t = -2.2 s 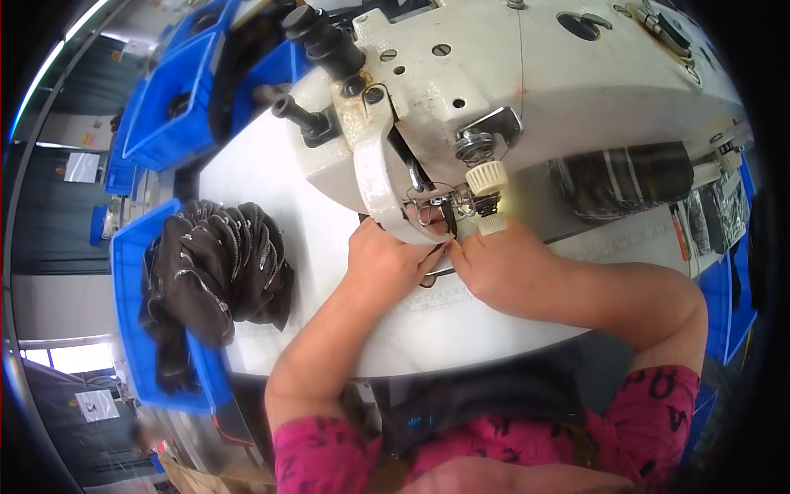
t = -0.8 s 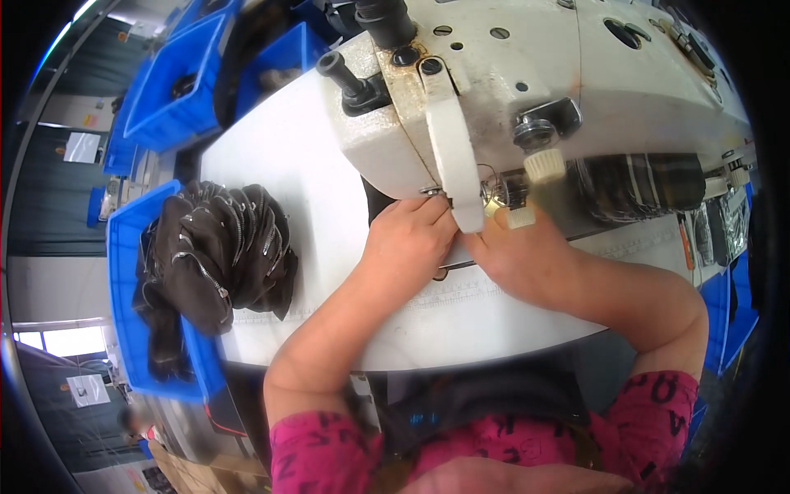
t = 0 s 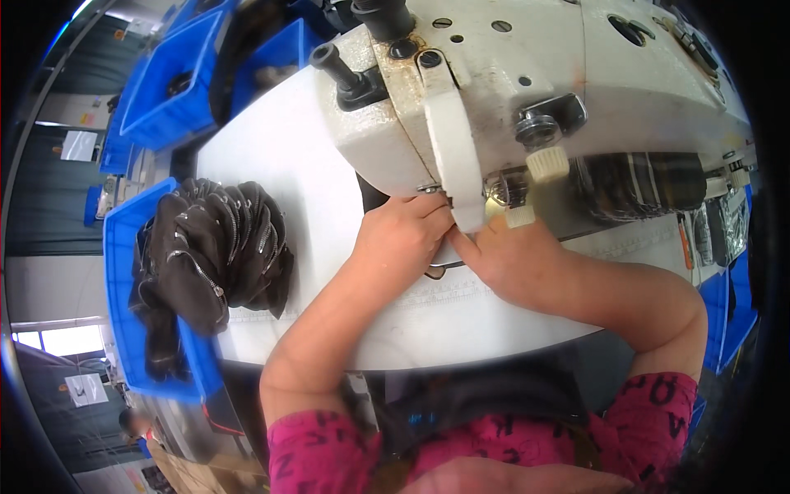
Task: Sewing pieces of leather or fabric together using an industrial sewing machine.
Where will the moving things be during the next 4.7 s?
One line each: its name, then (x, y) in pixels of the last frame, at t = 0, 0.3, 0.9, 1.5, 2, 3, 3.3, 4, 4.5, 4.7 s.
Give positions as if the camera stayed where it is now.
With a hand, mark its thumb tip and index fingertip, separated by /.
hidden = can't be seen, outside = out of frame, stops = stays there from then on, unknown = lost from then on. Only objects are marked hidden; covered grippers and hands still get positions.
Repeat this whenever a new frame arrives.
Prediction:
dark brown zippered pouch: (374, 198) (367, 195) (367, 191) (367, 190) (364, 208) (369, 210) (370, 212) (388, 214) (405, 231) (411, 228)
left hand: (434, 232)/(454, 214) (438, 226)/(454, 204) (435, 225)/(453, 209) (433, 228)/(452, 208) (444, 230)/(459, 204) (446, 244)/(456, 212) (449, 240)/(456, 209) (410, 234)/(433, 224) (418, 239)/(425, 227) (427, 225)/(433, 208)
right hand: (482, 256)/(465, 233) (486, 250)/(463, 218) (486, 248)/(461, 221) (485, 248)/(459, 223) (491, 244)/(466, 213) (492, 257)/(469, 228) (498, 247)/(474, 219) (472, 261)/(448, 242) (466, 260)/(452, 236) (465, 260)/(460, 245)

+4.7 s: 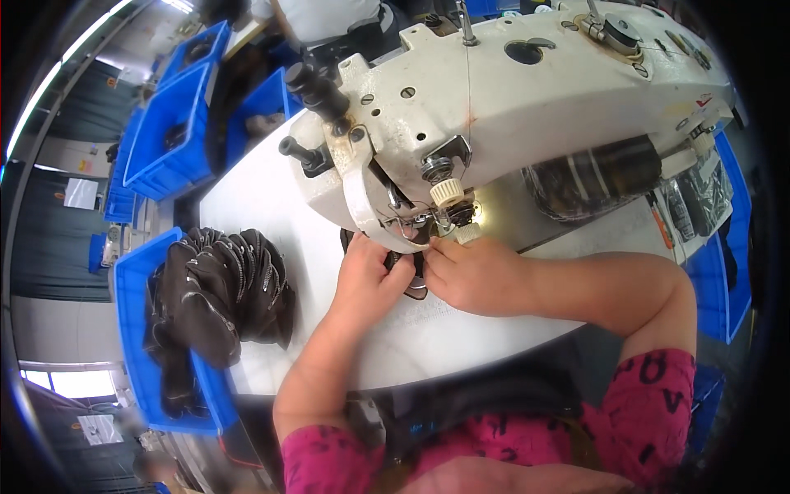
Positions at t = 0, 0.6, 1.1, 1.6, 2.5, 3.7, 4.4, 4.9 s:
dark brown zippered pouch: (393, 257) (399, 256) (355, 255) (355, 255) (356, 246) (351, 243) stops
left hand: (406, 253)/(410, 237) (419, 259)/(418, 252) (426, 271)/(434, 255) (425, 275)/(435, 258) (429, 261)/(436, 245) (424, 259)/(434, 238) (422, 259)/(429, 241) (419, 259)/(426, 238)
right hand: (446, 280)/(439, 267) (449, 287)/(447, 275) (466, 298)/(449, 270) (469, 299)/(453, 271) (471, 287)/(455, 258) (470, 273)/(457, 258) (471, 273)/(463, 264) (469, 268)/(445, 245)

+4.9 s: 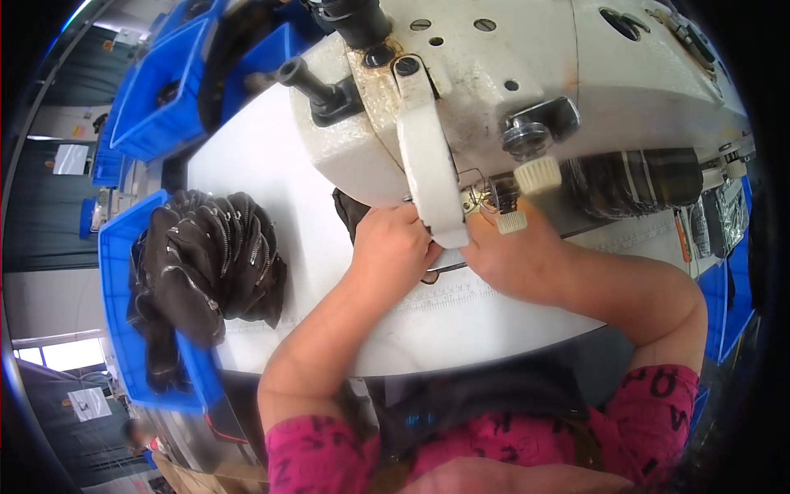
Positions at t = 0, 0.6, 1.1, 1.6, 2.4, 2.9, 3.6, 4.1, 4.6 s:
dark brown zippered pouch: (349, 211) (349, 212) (353, 219) (354, 226) (358, 232) (364, 230) (413, 257) (415, 262) (434, 268)
left hand: (430, 236)/(440, 213) (428, 230)/(444, 213) (433, 232)/(441, 210) (437, 234)/(434, 221) (440, 243)/(446, 210) (441, 241)/(446, 209) (428, 207)/(430, 188) (430, 212)/(437, 201) (416, 240)/(451, 206)
right hand: (485, 252)/(461, 224) (484, 257)/(467, 235) (485, 246)/(466, 224) (488, 241)/(461, 212) (487, 248)/(481, 239) (484, 243)/(476, 232) (474, 247)/(454, 232) (465, 286)/(460, 267) (471, 290)/(470, 263)

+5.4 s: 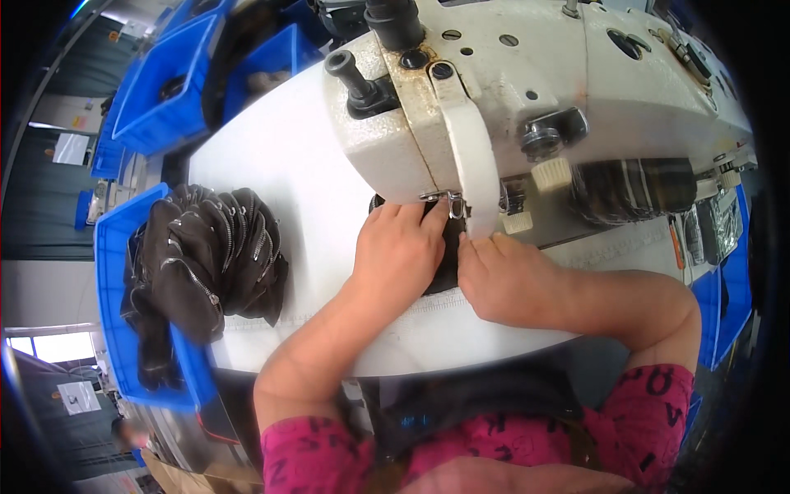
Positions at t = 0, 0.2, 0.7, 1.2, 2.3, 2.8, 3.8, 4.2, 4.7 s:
dark brown zippered pouch: (442, 253) (441, 250) (445, 246) (437, 227) (407, 229) (303, 409) hidden hidden hidden
dark brown zippered pouch: (186, 293) (186, 293) (186, 293) (186, 293) (186, 293) (186, 293) (159, 269) (310, 364) (437, 386)
plaid fabric panel: (639, 185) (639, 185) (639, 185) (639, 185) (639, 185) (627, 161) (445, 284) (421, 284) (421, 284)
left hand: (426, 236)/(442, 205) (428, 233)/(440, 202) (434, 242)/(438, 211) (427, 219)/(422, 204) (406, 235)/(386, 224) (306, 413)/(293, 406) (209, 281)/(197, 293) (361, 381)/(343, 410) (436, 378)/(418, 366)
right hand: (484, 276)/(472, 248) (483, 270)/(469, 244) (487, 275)/(467, 240) (488, 260)/(469, 224) (514, 256)/(502, 235) (660, 164)/(659, 145) (450, 317)/(441, 300) (381, 420)/(362, 361) (453, 387)/(447, 370)

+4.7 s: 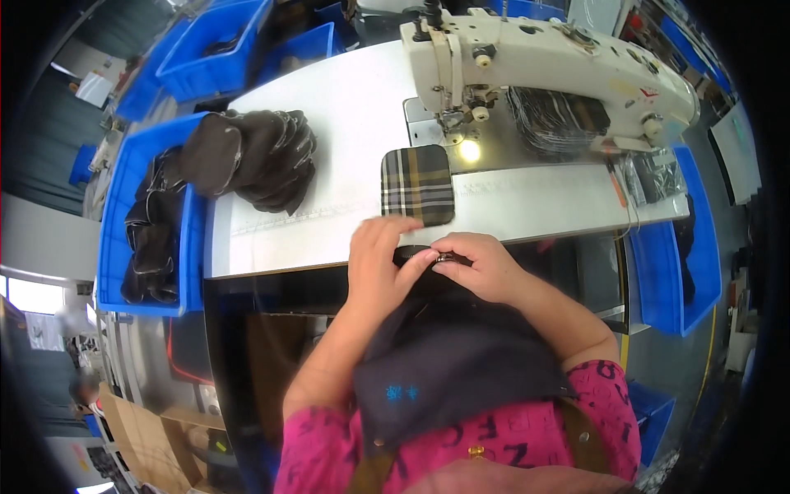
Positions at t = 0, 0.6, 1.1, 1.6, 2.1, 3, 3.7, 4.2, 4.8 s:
dark brown zippered pouch: (426, 259) (448, 272) (462, 259) (434, 250) (422, 250) (402, 200) (403, 194) (406, 196) (411, 203)
plaid fabric panel: (417, 186) (417, 186) (417, 186) (417, 186) (417, 186) (435, 165) (449, 215) (455, 210) hidden
left hand: (425, 251)/(413, 232) (446, 266)/(442, 267) (423, 278)/(427, 281) (435, 251)/(428, 238) (401, 225)/(410, 210) (422, 164)/(421, 166) (417, 155)/(420, 157) (426, 162)/(427, 161) (434, 176)/(429, 165)
right hand: (438, 265)/(434, 252) (454, 261)/(456, 270) (487, 207)/(484, 217) (443, 221)/(445, 228) (442, 257)/(448, 259) (447, 208)/(441, 184) (442, 190)/(441, 177) (457, 187)/(454, 181) (460, 208)/(448, 193)

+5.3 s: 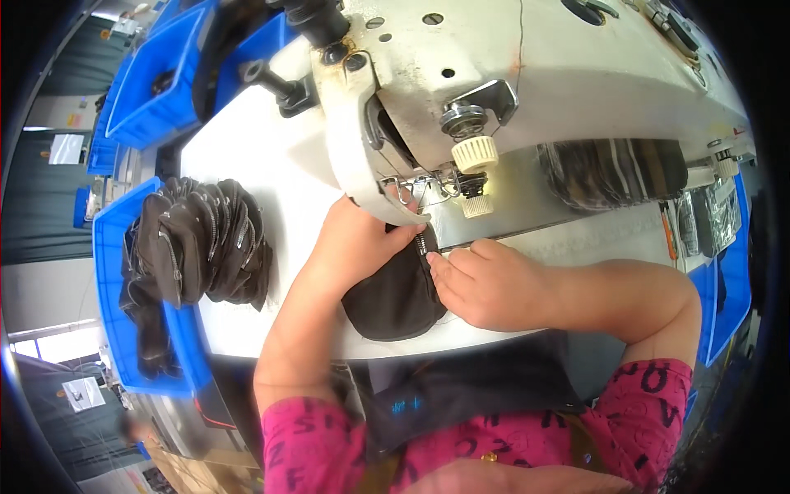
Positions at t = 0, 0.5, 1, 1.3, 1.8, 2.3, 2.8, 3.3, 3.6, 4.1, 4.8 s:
dark brown zippered pouch: (394, 287) (394, 285) (394, 282) (390, 254) (392, 224) (397, 217) (377, 205) (374, 201) (364, 194) (359, 197) (384, 187)
left hand: (412, 223)/(407, 211) (411, 218)/(407, 207) (408, 213)/(401, 205) (407, 181)/(396, 165) (410, 152)/(411, 118) (421, 246)/(414, 207) (415, 229)/(423, 202) (422, 227)/(427, 202) (421, 217)/(424, 188) (426, 219)/(429, 197) (401, 210)/(397, 191)
right hand: (454, 279)/(447, 272) (459, 287)/(449, 272) (462, 289)/(453, 272) (461, 258)/(445, 240) (475, 229)/(438, 200) (450, 227)/(450, 211) (460, 235)/(458, 224) (468, 237)/(461, 227) (461, 234)/(447, 215) (462, 241)/(454, 230) (446, 201)/(453, 189)

